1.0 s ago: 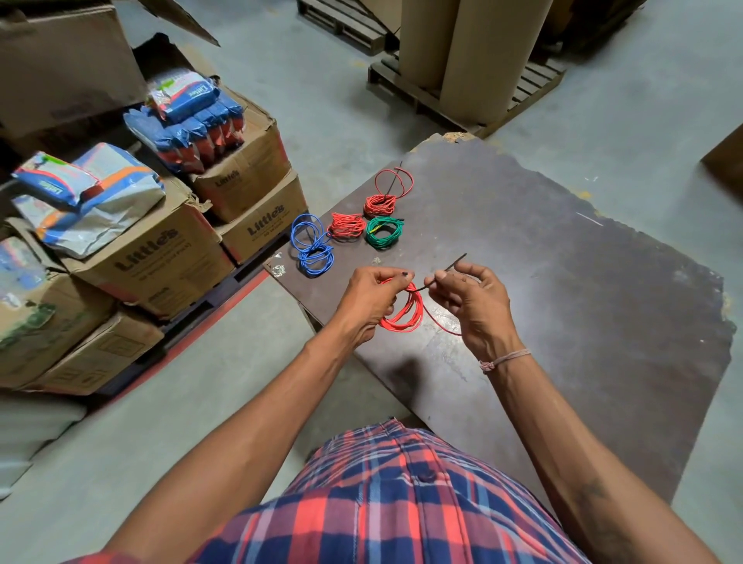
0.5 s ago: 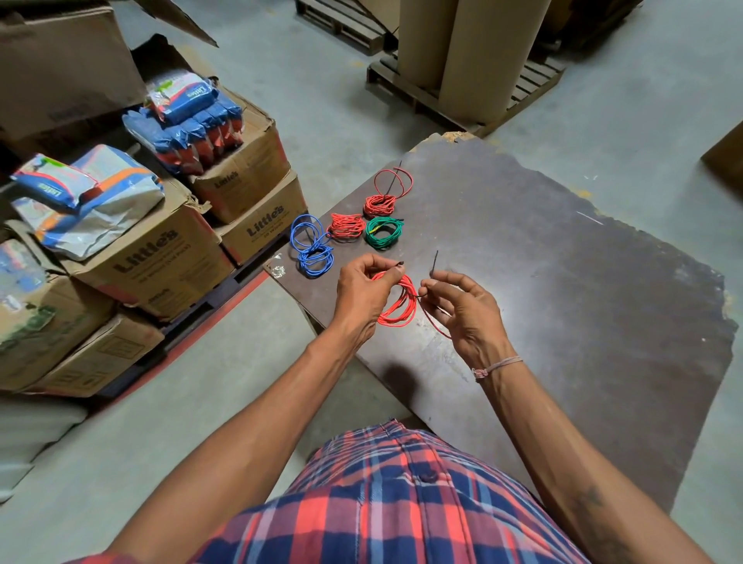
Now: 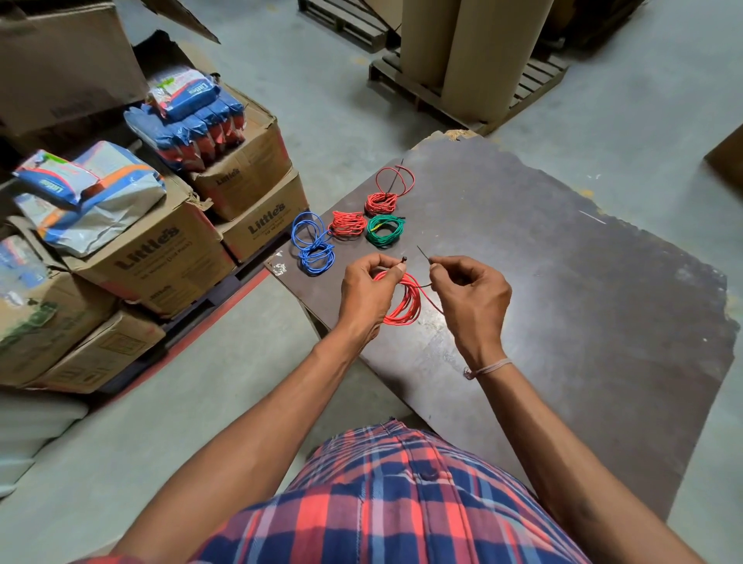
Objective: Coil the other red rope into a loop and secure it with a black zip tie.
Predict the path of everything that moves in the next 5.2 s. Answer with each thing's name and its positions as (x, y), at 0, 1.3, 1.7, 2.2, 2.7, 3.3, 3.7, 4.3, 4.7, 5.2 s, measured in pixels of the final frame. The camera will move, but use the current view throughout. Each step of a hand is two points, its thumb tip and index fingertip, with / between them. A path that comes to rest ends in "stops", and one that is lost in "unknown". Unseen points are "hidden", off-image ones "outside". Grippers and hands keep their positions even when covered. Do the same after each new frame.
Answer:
coiled red rope: (398, 299) (394, 300) (397, 300) (400, 298) (386, 304) (353, 306) (335, 298) (292, 280) (293, 274) (336, 261)
black zip tie: (425, 283) (419, 287) (421, 288) (420, 286) (406, 284) (370, 264) (352, 257) (302, 245) (304, 241) (328, 237)
left hand: (401, 263)/(401, 267) (404, 269)/(409, 266) (407, 274)/(413, 269) (411, 274)/(416, 274) (397, 278)/(400, 273) (350, 272)/(358, 273) (336, 265)/(339, 275) (289, 250)/(293, 259) (288, 244)/(298, 248) (323, 241)/(325, 244)
right hand: (438, 268)/(433, 262) (430, 277)/(426, 284) (428, 275)/(426, 282) (427, 275)/(429, 283) (404, 266)/(405, 272) (393, 226)/(392, 230) (360, 205)/(360, 205) (322, 191)/(301, 206) (317, 179)/(299, 199) (341, 255)/(357, 257)

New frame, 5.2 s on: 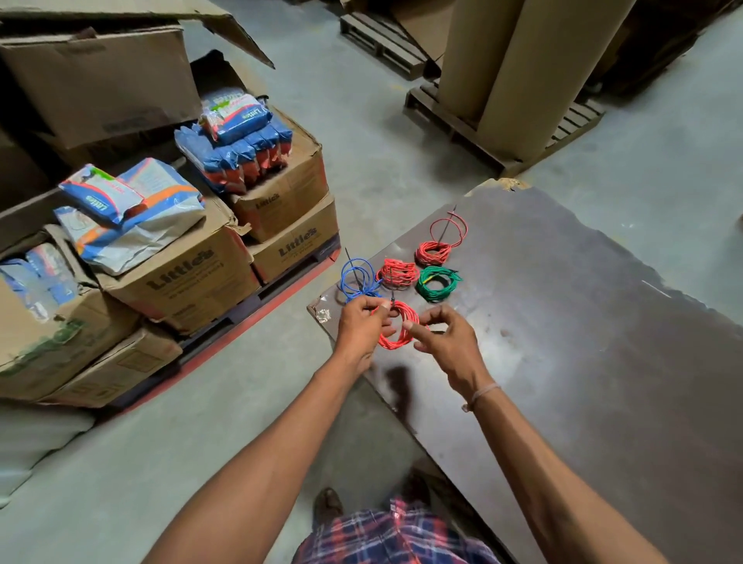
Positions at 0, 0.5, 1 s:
coiled red rope: (397, 326) (413, 312) (413, 312)
black zip tie: (392, 300) (405, 288) (405, 288)
left hand: (386, 303)/(386, 305) (386, 306)/(381, 297) (411, 321)/(373, 276)
right hand: (407, 324)/(422, 325) (429, 297)/(434, 301) (419, 288)/(426, 256)

